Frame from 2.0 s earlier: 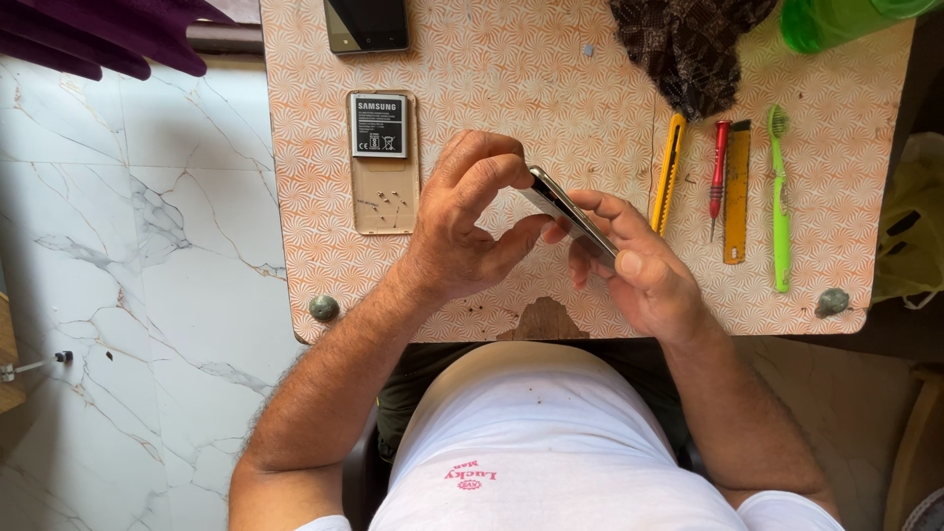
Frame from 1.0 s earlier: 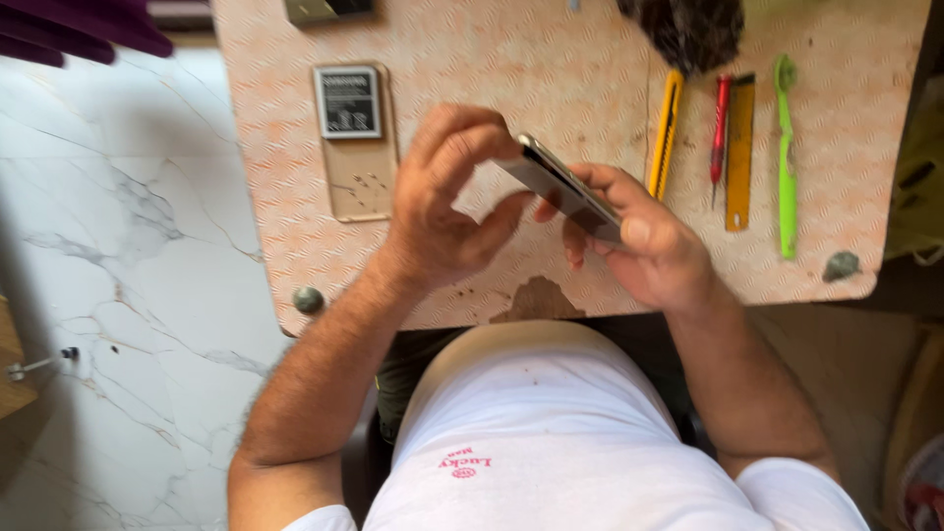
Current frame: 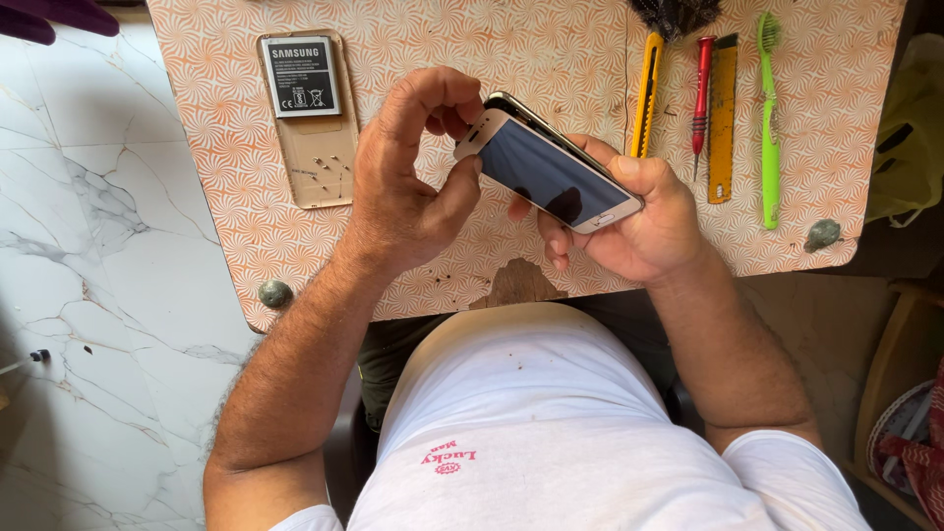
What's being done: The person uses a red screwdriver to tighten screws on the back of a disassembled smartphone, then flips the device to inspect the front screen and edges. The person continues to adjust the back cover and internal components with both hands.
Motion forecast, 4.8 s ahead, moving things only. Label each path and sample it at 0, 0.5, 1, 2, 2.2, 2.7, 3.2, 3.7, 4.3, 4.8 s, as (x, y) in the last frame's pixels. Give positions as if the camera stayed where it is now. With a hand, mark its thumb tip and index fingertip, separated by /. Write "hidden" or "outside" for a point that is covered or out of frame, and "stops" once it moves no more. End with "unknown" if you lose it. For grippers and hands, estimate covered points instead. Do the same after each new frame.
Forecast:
gold smartphone: (550, 167) (550, 177) (554, 175) (551, 202) (550, 200) (551, 211) (548, 213) (547, 210) stops
left hand: (462, 162)/(469, 97) (453, 161)/(463, 85) (438, 163)/(453, 90) (437, 171)/(459, 104) (474, 182)/(479, 132) (486, 163)/(497, 123) stops
right hand: (628, 158)/(534, 152) (629, 162)/(520, 165) (639, 151)/(524, 161) (643, 169)/(519, 189) (639, 176)/(519, 186) (640, 201)/(515, 200) (632, 206)/(514, 195) (630, 208)/(516, 211) (627, 207)/(516, 197) (627, 207)/(517, 197)

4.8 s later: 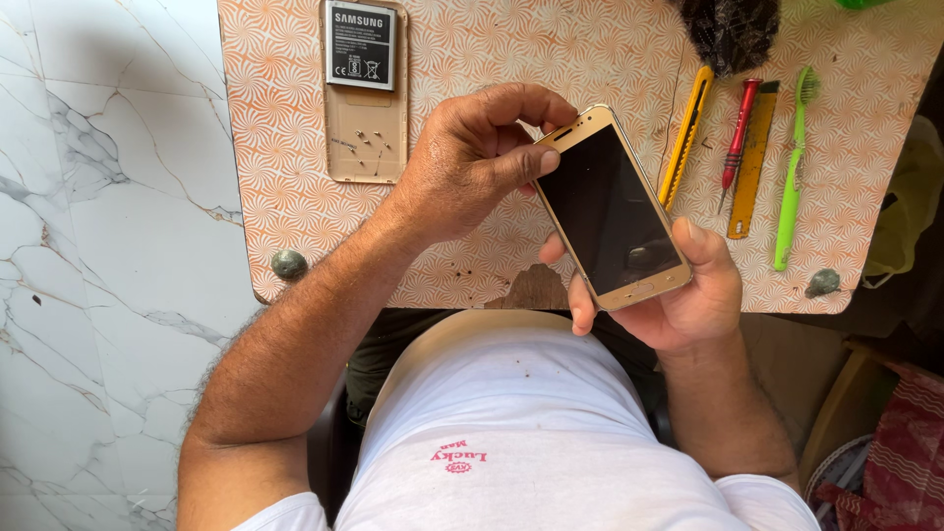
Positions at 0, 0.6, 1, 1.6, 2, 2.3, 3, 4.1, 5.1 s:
gold smartphone: (609, 208) (609, 207) (586, 211) (632, 189) (628, 187) (626, 185) (625, 190) (567, 157) (586, 193)
left hand: (555, 155)/(568, 116) (545, 141)/(571, 114) (547, 140)/(558, 104) (574, 179)/(594, 158) (571, 182)/(593, 159) (568, 181)/(591, 161) (570, 182)/(593, 162) (569, 168)/(586, 155) (543, 141)/(559, 112)
right hand: (699, 220)/(576, 195) (702, 223)/(573, 195) (636, 240)/(584, 177) (652, 206)/(642, 172) (651, 201)/(637, 170) (677, 194)/(643, 159) (676, 199)/(646, 172) (549, 202)/(582, 143) (604, 197)/(602, 166)

